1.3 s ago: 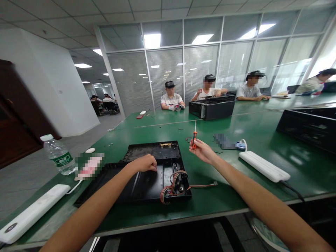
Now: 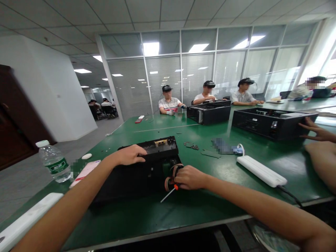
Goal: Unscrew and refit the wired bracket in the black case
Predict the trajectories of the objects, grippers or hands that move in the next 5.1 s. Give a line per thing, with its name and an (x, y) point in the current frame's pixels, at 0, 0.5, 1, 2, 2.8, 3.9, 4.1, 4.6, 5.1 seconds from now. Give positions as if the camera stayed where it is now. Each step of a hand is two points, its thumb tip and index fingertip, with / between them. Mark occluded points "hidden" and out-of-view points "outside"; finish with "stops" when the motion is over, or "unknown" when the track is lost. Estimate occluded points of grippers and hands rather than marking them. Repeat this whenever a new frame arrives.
orange and black screwdriver: (175, 188) (182, 163) (177, 158) (183, 154) (184, 154) (185, 148) (192, 157) (188, 158) (187, 159)
black case panel with wired bracket: (138, 180) (142, 160) stops
black case panel with gold strip: (145, 152) (138, 188) (140, 189) stops
left hand: (146, 162)/(146, 161) (138, 213)/(135, 217) unknown
right hand: (179, 188)/(177, 183) (184, 165)/(183, 164) (178, 163)/(177, 162) (182, 158)/(183, 158) (184, 158)/(186, 159) (193, 150)/(190, 146) (195, 143)/(195, 148) (189, 150)/(191, 154) (189, 150)/(191, 154)

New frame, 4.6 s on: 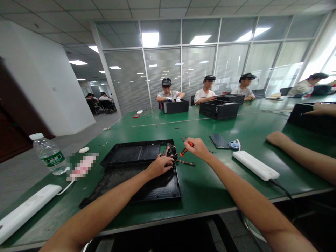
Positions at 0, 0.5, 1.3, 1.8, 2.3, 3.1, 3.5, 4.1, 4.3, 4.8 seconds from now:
orange and black screwdriver: (183, 152) (183, 153) (175, 152) (176, 149) (196, 135) (190, 152) (176, 203) (185, 170) (187, 162) (192, 146)
black case panel with wired bracket: (140, 153) (140, 153) (140, 153) (140, 153) (140, 153) (138, 153) (139, 149) (131, 165) (130, 180) (134, 181)
black case panel with gold strip: (137, 183) (137, 183) (137, 183) (137, 183) (137, 183) (137, 183) (133, 184) (146, 145) (146, 149) (146, 151)
left hand: (172, 168)/(175, 163) (172, 168)/(175, 163) (171, 168)/(175, 160) (171, 168)/(174, 160) (172, 166)/(175, 161) (159, 161)/(161, 154) (148, 159)/(149, 156) (141, 182)/(143, 181) (141, 200)/(142, 199) (147, 176)/(146, 170)
right hand: (185, 144)/(187, 148) (185, 144)/(186, 148) (174, 148)/(177, 146) (172, 151)/(177, 148) (201, 135)/(202, 140) (186, 160)/(185, 158) (180, 204)/(181, 201) (174, 162)/(172, 159) (182, 162)/(176, 157) (191, 149)/(188, 148)

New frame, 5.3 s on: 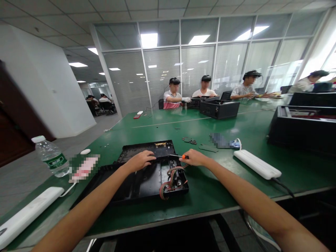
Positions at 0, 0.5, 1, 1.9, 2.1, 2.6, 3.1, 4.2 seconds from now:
orange and black screwdriver: (183, 157) (183, 152) (180, 150) (184, 145) (186, 152) (182, 151) (176, 150) (177, 149)
left hand: (151, 163)/(155, 160) (156, 159)/(156, 160) (172, 159)/(173, 159) (171, 163)/(174, 162) (171, 163)/(173, 164) stops
right hand: (180, 160)/(186, 163) (180, 155)/(183, 158) (178, 153)/(180, 157) (193, 136)/(192, 142) (190, 138)/(191, 144) (183, 144)/(185, 145) (175, 144)/(178, 143) (177, 138)/(183, 143)

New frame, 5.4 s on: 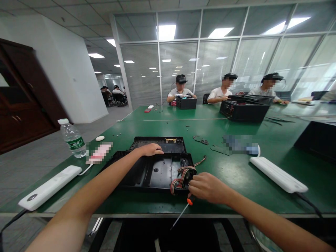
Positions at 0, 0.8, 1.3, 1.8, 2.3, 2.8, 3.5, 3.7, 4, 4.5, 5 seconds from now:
orange and black screwdriver: (188, 203) (184, 173) (201, 156) (193, 150) (189, 150) (196, 144) (197, 145) (198, 144) (201, 138) (204, 150) (200, 150)
black case panel with wired bracket: (147, 173) (148, 161) (154, 146) stops
black case panel with gold strip: (158, 146) (157, 139) (153, 170) stops
left hand: (164, 153)/(162, 154) (163, 152)/(163, 150) (158, 189)/(156, 191) (168, 165)/(168, 152) (171, 161)/(173, 151) (188, 166)/(188, 164) (190, 162)/(188, 162) (190, 163)/(189, 163) (189, 163)/(189, 165) (188, 163)/(191, 157) (188, 163)/(191, 158)
right hand: (191, 196)/(194, 195) (186, 171)/(186, 168) (204, 155)/(199, 152) (192, 156)/(189, 152) (188, 155)/(186, 152) (195, 149)/(192, 145) (195, 149)/(194, 147) (196, 148)/(195, 148) (203, 148)/(202, 143) (210, 140)/(209, 144) (202, 142)/(203, 145)

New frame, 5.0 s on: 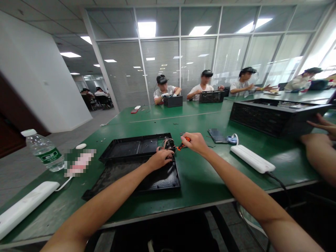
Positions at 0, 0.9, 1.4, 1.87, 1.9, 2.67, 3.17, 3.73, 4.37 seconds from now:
orange and black screwdriver: (181, 147) (170, 142) (188, 140) (188, 134) (189, 131) (175, 190) (184, 161) (190, 138) (175, 147)
black case panel with wired bracket: (138, 148) (138, 148) (138, 148) (138, 148) (138, 148) (137, 144) (129, 162) (130, 174) (130, 174)
black case panel with gold strip: (136, 175) (136, 175) (136, 175) (136, 175) (136, 175) (134, 175) (139, 160) (144, 145) (144, 145)
left hand: (172, 161)/(174, 155) (172, 161)/(174, 154) (173, 161)/(175, 157) (173, 166)/(176, 159) (172, 164)/(176, 157) (146, 152)/(147, 150) (143, 177)/(142, 176) (148, 164)/(148, 153) (149, 156)/(150, 157)
right hand: (181, 138)/(184, 141) (168, 142)/(172, 140) (193, 127)/(193, 133) (199, 126)/(195, 130) (200, 125)/(195, 128) (180, 188)/(179, 186) unknown

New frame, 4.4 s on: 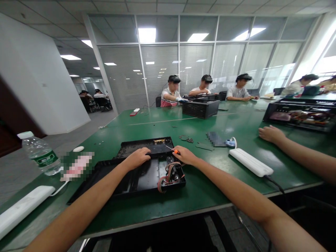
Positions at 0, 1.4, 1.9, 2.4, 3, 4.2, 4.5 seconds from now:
orange and black screwdriver: (175, 150) (181, 138) (187, 148) (178, 149) (175, 149) (168, 150) (182, 134)
left hand: (149, 159)/(150, 160) (167, 159)/(169, 160) (167, 161)/(169, 160) (166, 161)/(169, 160) (166, 161)/(168, 161) (166, 161)/(168, 161) (163, 159)/(163, 157)
right hand: (174, 154)/(172, 153) (185, 145)/(183, 140) (195, 133)/(190, 139) (186, 137)/(183, 142) (181, 138)/(181, 142) (164, 144)/(171, 144) (190, 129)/(189, 135)

